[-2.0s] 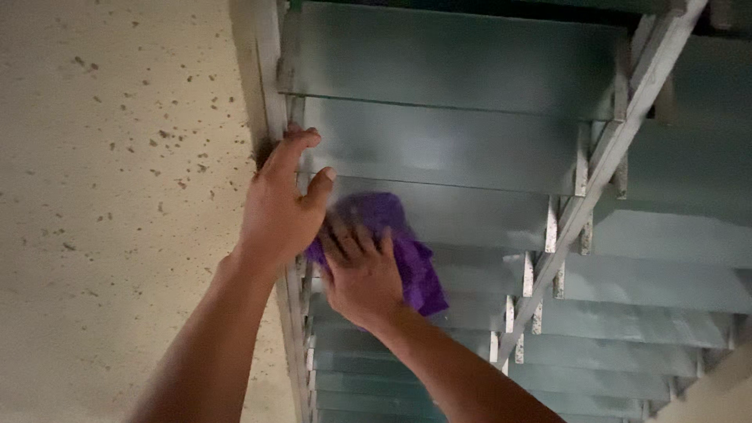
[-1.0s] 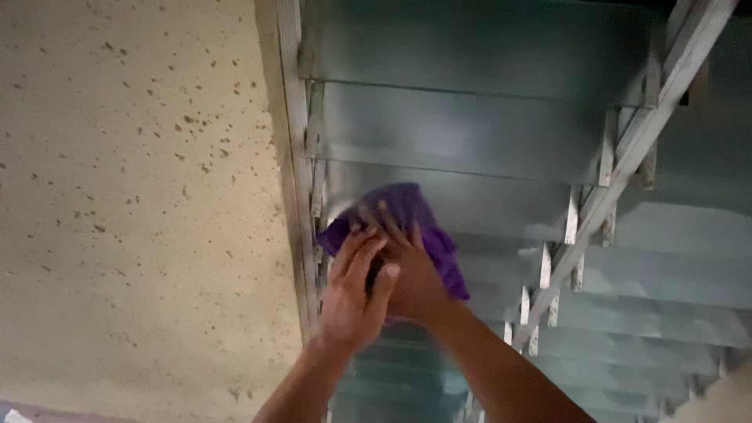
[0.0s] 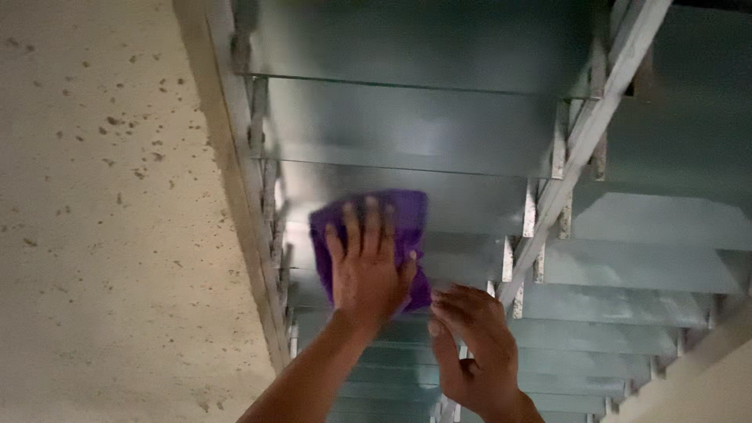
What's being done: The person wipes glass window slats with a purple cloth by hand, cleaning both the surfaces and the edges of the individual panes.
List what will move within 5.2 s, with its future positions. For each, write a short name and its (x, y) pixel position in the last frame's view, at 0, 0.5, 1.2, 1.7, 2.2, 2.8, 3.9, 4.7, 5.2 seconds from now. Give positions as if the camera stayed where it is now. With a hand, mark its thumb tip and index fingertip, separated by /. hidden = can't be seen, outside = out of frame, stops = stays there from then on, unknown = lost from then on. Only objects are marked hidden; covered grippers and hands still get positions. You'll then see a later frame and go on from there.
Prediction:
purple cloth: (371, 247) (461, 256) (474, 262) (477, 264) (473, 260) (483, 256) (485, 274) (483, 270) (476, 276)
left hand: (416, 254)/(384, 205) (510, 293)/(508, 238) (533, 298)/(538, 247) (526, 296)/(548, 249) (530, 282)/(537, 237) (541, 296)/(552, 246) (489, 294)/(476, 239) (479, 290)/(470, 238) (460, 289)/(452, 252)
right hand: (435, 323)/(434, 308) (498, 323)/(499, 308) (541, 322)/(541, 308) (539, 332)/(538, 316) (541, 338)/(539, 321) (571, 293)/(574, 276) (512, 272)/(541, 240) (502, 279)/(537, 238) (494, 291)/(526, 251)

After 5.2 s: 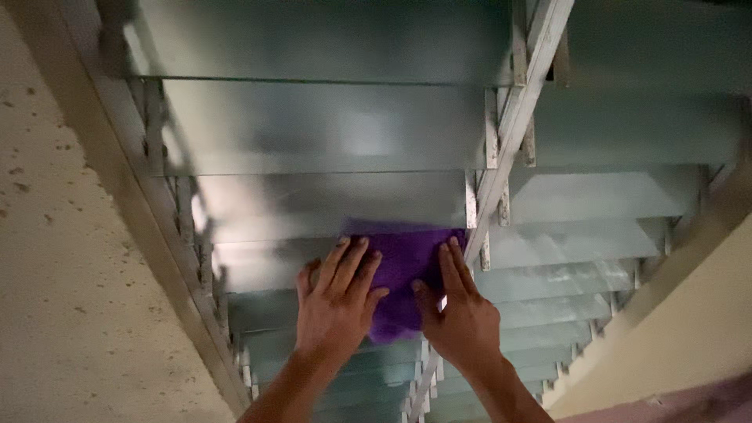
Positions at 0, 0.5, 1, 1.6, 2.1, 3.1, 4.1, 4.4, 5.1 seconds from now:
purple cloth: (402, 275) (343, 274) (253, 284) (244, 291) (243, 295) (252, 290) (397, 267) (404, 268) (395, 276)
left hand: (388, 291)/(376, 254) (314, 285)/(306, 255) (225, 301)/(214, 268) (211, 298)/(175, 261) (218, 315)/(173, 276) (237, 290)/(184, 252) (387, 281)/(361, 232) (389, 285)/(368, 237) (370, 294)/(360, 254)
right hand: (421, 288)/(447, 243) (357, 276)/(371, 233) (264, 302)/(277, 245) (260, 309)/(267, 248) (265, 310)/(269, 252) (267, 302)/(276, 245) (420, 276)/(439, 229) (416, 277)/(444, 229) (399, 287)/(422, 251)

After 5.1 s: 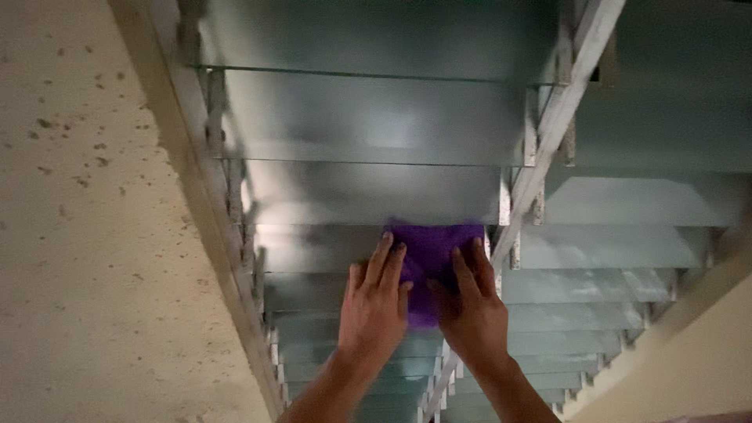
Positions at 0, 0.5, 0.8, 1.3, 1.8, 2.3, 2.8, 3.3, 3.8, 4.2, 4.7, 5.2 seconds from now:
purple cloth: (431, 270) (398, 291) (377, 319) (361, 306) (336, 291) (311, 293) (303, 303) (296, 289) (290, 292) (301, 301) (365, 278) (392, 281)
left hand: (405, 285)/(398, 247) (367, 306)/(364, 279) (352, 326)/(348, 300) (327, 308)/(325, 282) (304, 326)/(299, 299) (334, 309)/(292, 268) (339, 305)/(276, 262) (323, 284)/(291, 245) (303, 285)/(280, 249) (315, 303)/(296, 270) (374, 323)/(354, 266) (375, 302)/(368, 283)
right hand: (435, 281)/(459, 248) (417, 307)/(421, 278) (391, 329)/(396, 294) (367, 324)/(366, 296) (313, 322)/(314, 277) (336, 335)/(339, 299) (343, 367)/(343, 340) (335, 353)/(339, 327) (357, 354)/(360, 330) (356, 351)/(362, 324) (371, 335)/(377, 304) (354, 329)/(377, 284)

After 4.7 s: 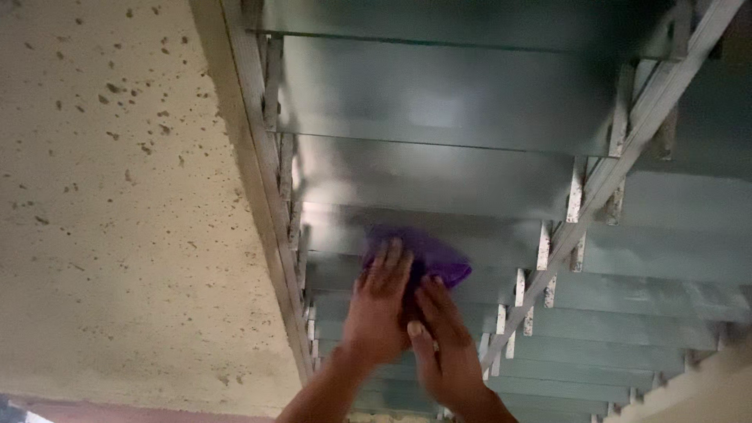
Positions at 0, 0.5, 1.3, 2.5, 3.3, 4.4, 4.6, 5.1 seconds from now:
purple cloth: (416, 266) (443, 272) (480, 300) (500, 310) (494, 305) (503, 315) (498, 327) (469, 343)
left hand: (421, 312)/(405, 253) (427, 292)/(418, 271) (421, 311)/(417, 237) (411, 295)/(405, 247) (406, 293)/(404, 250) (411, 293)/(407, 247) (424, 303)/(414, 260) (446, 298)/(466, 315)
right hand: (418, 324)/(425, 293) (400, 315)/(428, 274) (476, 305)/(509, 267) (492, 334)/(505, 277) (483, 307)/(512, 259) (483, 337)/(512, 286) (480, 331)/(518, 287) (489, 332)/(505, 288)

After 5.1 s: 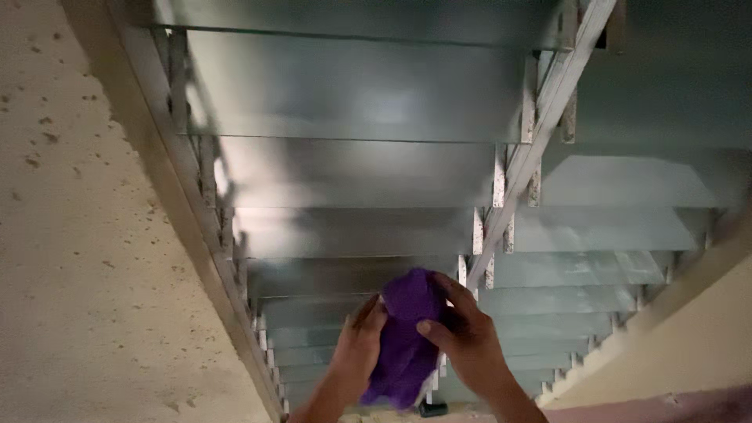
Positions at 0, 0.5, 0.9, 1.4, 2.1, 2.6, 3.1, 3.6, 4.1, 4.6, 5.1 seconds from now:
purple cloth: (407, 336) (397, 330) (399, 325) (395, 317) (390, 303) (389, 303) (394, 304) (402, 301) (415, 287) (416, 274) (415, 266)
left hand: (381, 295)/(405, 310) (368, 289)/(371, 289) (369, 305)/(343, 299) (359, 288)/(343, 280) (359, 278)/(345, 270) (358, 278)/(344, 267) (369, 279)/(346, 275) (370, 277)/(351, 270) (382, 275)/(363, 267) (387, 249)/(367, 241) (387, 236)/(366, 230)
right hand: (423, 323)/(436, 278) (418, 330)/(422, 324) (479, 288)/(485, 279) (466, 277)/(473, 273) (429, 287)/(460, 248) (429, 272)/(453, 257) (425, 287)/(458, 248) (440, 281)/(462, 258) (461, 273)/(482, 241) (460, 255)/(475, 220) (458, 237)/(476, 212)

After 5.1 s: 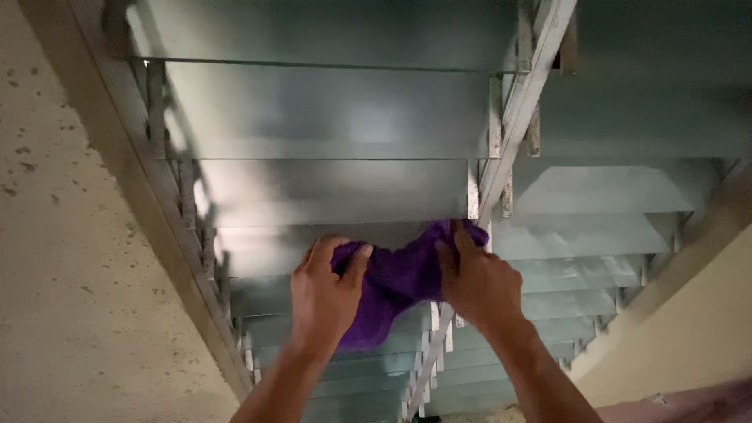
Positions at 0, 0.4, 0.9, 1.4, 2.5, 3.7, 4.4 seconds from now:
purple cloth: (397, 278) (395, 283) (400, 291) (408, 257) (389, 279) (204, 325) (174, 350)
left hand: (367, 250)/(346, 245) (365, 249)/(343, 244) (367, 256)/(348, 252) (373, 239)/(354, 232) (348, 252)/(331, 252) (166, 307)/(148, 312) (138, 340)/(128, 347)
right hand: (439, 247)/(456, 222) (440, 237)/(451, 234) (446, 273)/(456, 253) (453, 224)/(477, 197) (438, 243)/(453, 212) (205, 266)/(228, 234) (168, 302)/(171, 274)

